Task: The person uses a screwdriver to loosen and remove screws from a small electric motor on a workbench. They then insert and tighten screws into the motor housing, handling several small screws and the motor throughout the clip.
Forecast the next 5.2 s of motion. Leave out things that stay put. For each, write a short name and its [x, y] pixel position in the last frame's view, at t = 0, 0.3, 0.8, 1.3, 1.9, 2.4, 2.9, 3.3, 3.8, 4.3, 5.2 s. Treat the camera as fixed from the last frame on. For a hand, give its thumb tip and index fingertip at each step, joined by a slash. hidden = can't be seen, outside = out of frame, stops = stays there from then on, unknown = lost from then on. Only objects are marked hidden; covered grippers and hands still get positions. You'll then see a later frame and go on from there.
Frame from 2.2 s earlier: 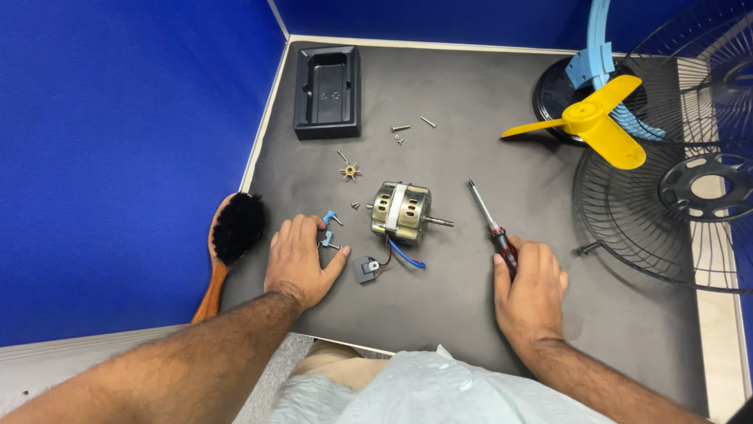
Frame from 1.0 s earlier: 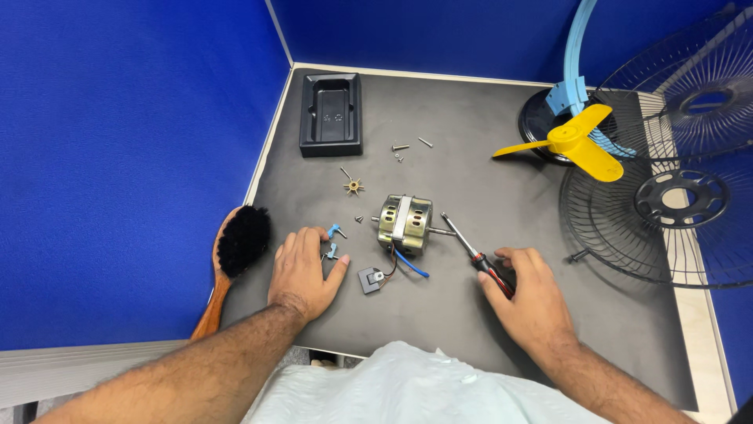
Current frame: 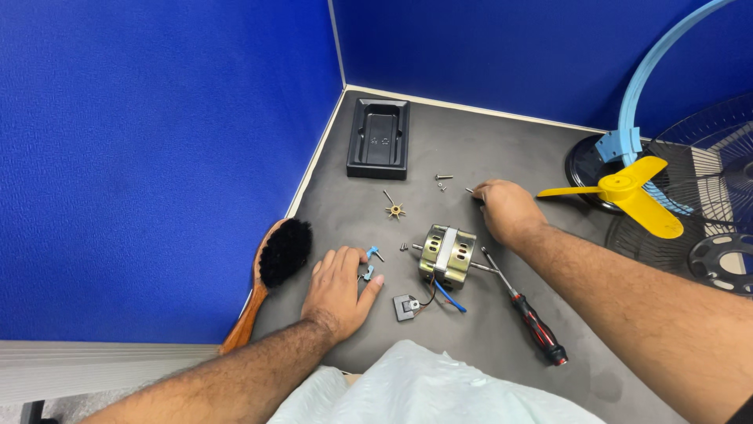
brass-colored electric motor with wires: [447, 256] [447, 256] [449, 249] [445, 233] [464, 216] [458, 238] [460, 248] [454, 249] [459, 246] [453, 261] [449, 266]
long thin silver screw: [473, 192] [474, 206] [495, 224] [531, 273] [526, 242] [493, 286] [566, 232] [481, 233] [488, 274] [474, 266] hidden
left hand: [379, 279]/[364, 262] [379, 274]/[364, 264] [453, 269]/[442, 208] [463, 248]/[451, 211] [476, 230]/[459, 187] [456, 253]/[440, 215] [461, 258]/[450, 218] [463, 263]/[445, 220] [469, 259]/[444, 223] [457, 292]/[431, 238] [446, 265]/[441, 262]
right hand: [491, 207]/[476, 196] [483, 210]/[480, 205] [504, 232]/[502, 218] [536, 281]/[527, 271] [522, 251]/[503, 228] [499, 295]/[473, 278] [552, 239]/[556, 218] [479, 243]/[471, 230] [481, 282]/[479, 276] [480, 270]/[474, 265] [477, 270]/[478, 262]

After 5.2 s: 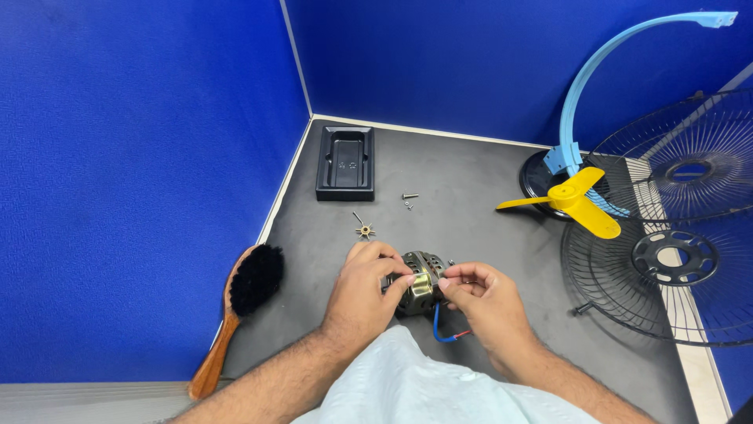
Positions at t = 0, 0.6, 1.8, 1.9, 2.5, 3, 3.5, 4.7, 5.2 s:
brass-colored electric motor with wires: [416, 283] [411, 285] [400, 274] [401, 274] [399, 274] [402, 274] [413, 274] [437, 268] [418, 264]
small silver nut: [409, 208] [409, 208] [409, 208] [409, 208] [409, 208] [409, 208] [409, 208] [468, 192] [463, 256]
left hand: [411, 281]/[407, 278] [399, 296]/[396, 291] [394, 278]/[392, 273] [393, 279]/[387, 276] [399, 285]/[392, 272] [427, 302]/[382, 264] [430, 297]/[402, 271] [453, 294]/[420, 260] [436, 287]/[404, 261]
right hand: [443, 284]/[444, 277] [426, 293]/[430, 273] [412, 264]/[423, 264] [411, 263]/[422, 264] [425, 264]/[420, 275] [427, 280]/[423, 271] [441, 269]/[431, 262] [469, 187]/[466, 194] [471, 260]/[466, 259]

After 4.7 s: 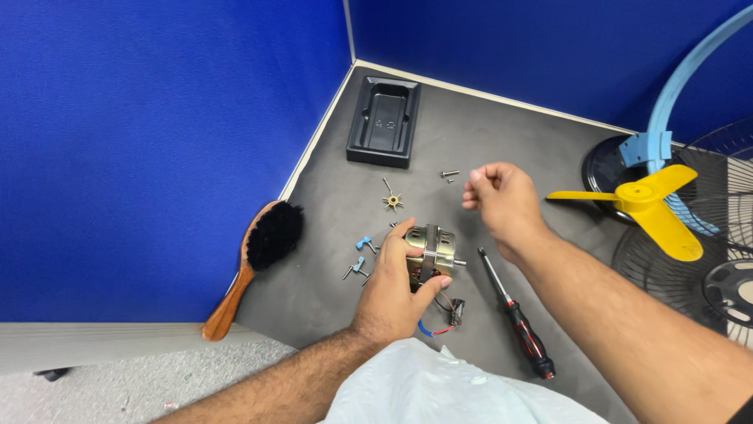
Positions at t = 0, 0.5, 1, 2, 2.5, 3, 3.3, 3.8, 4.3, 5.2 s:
brass-colored electric motor with wires: [429, 254] [411, 249] [416, 255] [415, 251] [413, 252] [414, 253] [414, 247] [422, 245] [423, 253] [427, 247]
small silver nut: [472, 179] [459, 244] [439, 250] [431, 250] [430, 238] hidden hidden hidden hidden hidden
left hand: [444, 281]/[414, 245] [428, 274]/[398, 244] [436, 277]/[404, 244] [430, 275]/[401, 249] [429, 276]/[401, 241] [430, 277]/[401, 243] [427, 275]/[403, 211] [397, 269]/[455, 178] [435, 186]/[442, 168] [398, 232]/[416, 212]
right hand: [473, 174]/[470, 181] [467, 249]/[462, 248] [443, 254]/[440, 250] [434, 249]/[438, 246] [433, 236]/[440, 240] [451, 232]/[453, 240] [460, 268]/[457, 214] [440, 276]/[432, 215] [415, 284]/[446, 232] [412, 268]/[453, 248]

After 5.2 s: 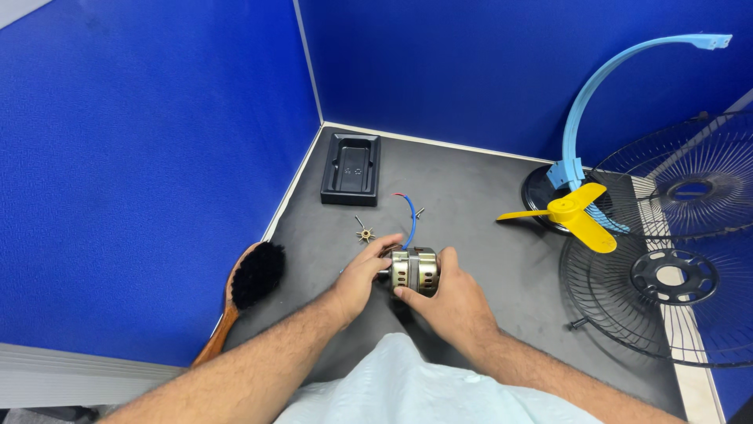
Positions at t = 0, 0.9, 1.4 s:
left hand: [385, 258]/[402, 238] [414, 277]/[399, 253] [413, 275]/[398, 252]
right hand: [399, 292]/[437, 271] [436, 287]/[442, 269] [424, 283]/[418, 259]

